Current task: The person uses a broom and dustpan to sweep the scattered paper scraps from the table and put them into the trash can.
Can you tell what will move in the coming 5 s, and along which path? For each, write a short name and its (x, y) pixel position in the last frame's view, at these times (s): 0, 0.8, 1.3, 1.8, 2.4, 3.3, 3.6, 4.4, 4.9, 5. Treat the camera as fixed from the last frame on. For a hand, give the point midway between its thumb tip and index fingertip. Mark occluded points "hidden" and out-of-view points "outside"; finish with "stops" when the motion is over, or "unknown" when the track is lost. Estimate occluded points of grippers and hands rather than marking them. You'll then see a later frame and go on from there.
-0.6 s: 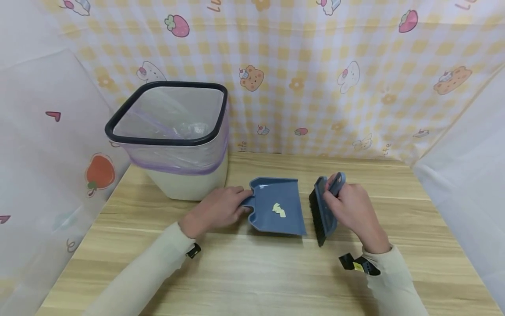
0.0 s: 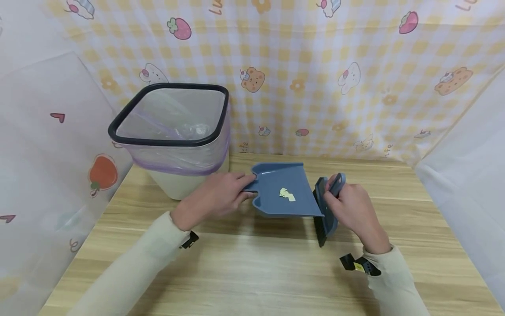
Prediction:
blue plastic dustpan: (283, 190) (290, 161) (279, 136) (240, 118) (188, 113) (156, 98) (157, 100) (165, 92) (155, 92) (153, 94)
pale yellow paper scraps: (286, 194) (296, 165) (286, 140) (250, 121) (199, 116) (167, 105) (180, 129) hidden hidden hidden
left hand: (252, 188) (254, 156) (239, 132) (199, 116) (148, 116) (112, 109) (108, 106) (105, 81) (94, 91) (95, 95)

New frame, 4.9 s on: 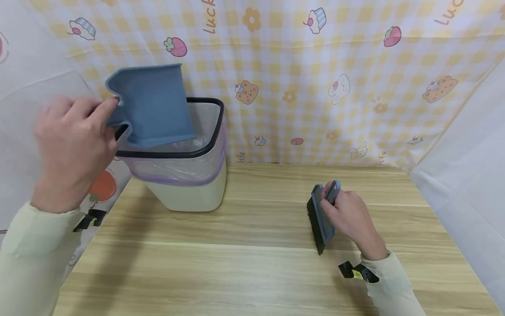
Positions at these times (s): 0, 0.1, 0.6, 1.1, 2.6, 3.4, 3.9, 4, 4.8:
blue plastic dustpan: (151, 106) (150, 108) (155, 108) (184, 112) (277, 196) (281, 220) (279, 226) stops
left hand: (94, 106) (95, 110) (112, 118) (141, 125) (239, 195) (247, 216) (249, 221) stops

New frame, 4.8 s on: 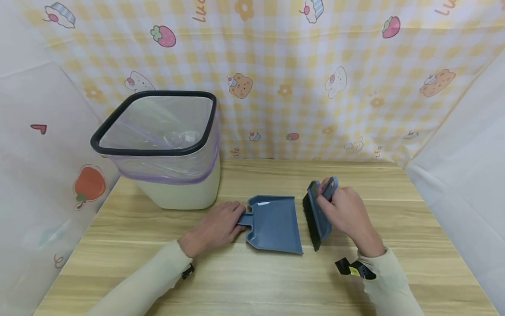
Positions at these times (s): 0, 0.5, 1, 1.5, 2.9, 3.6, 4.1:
blue hand brush with black bristles: (317, 213) (317, 214) (317, 214) (288, 213) (282, 221) stops
right hand: (318, 196) (318, 196) (314, 200) (295, 221) (282, 242) (281, 245) (281, 246)

